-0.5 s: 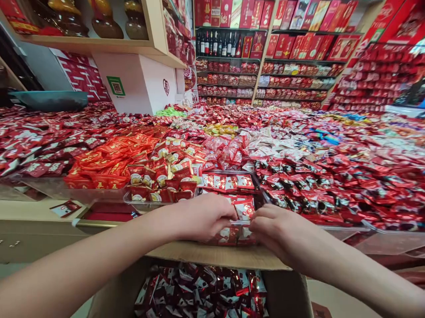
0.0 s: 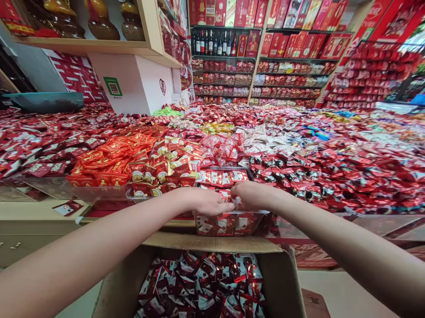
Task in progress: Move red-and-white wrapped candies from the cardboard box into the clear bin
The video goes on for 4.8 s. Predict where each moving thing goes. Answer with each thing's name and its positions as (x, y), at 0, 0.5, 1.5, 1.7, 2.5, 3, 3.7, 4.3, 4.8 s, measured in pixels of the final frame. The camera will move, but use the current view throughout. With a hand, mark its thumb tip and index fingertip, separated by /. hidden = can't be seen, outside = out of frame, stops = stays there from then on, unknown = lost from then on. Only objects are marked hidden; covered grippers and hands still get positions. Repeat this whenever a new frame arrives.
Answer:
left hand: (236, 207)/(219, 218) (219, 209)/(226, 202) (231, 209)/(237, 192) (227, 206)/(234, 188) (222, 186)/(224, 174) (233, 182)/(237, 176) outside/(189, 311) outside outside
right hand: (238, 204)/(235, 202) (245, 196)/(241, 196) (246, 194)/(241, 194) (246, 199)/(244, 197) (249, 193)/(245, 195) (248, 189)/(243, 190) (222, 209)/(226, 214) (192, 204)/(206, 220) (192, 205)/(205, 222)

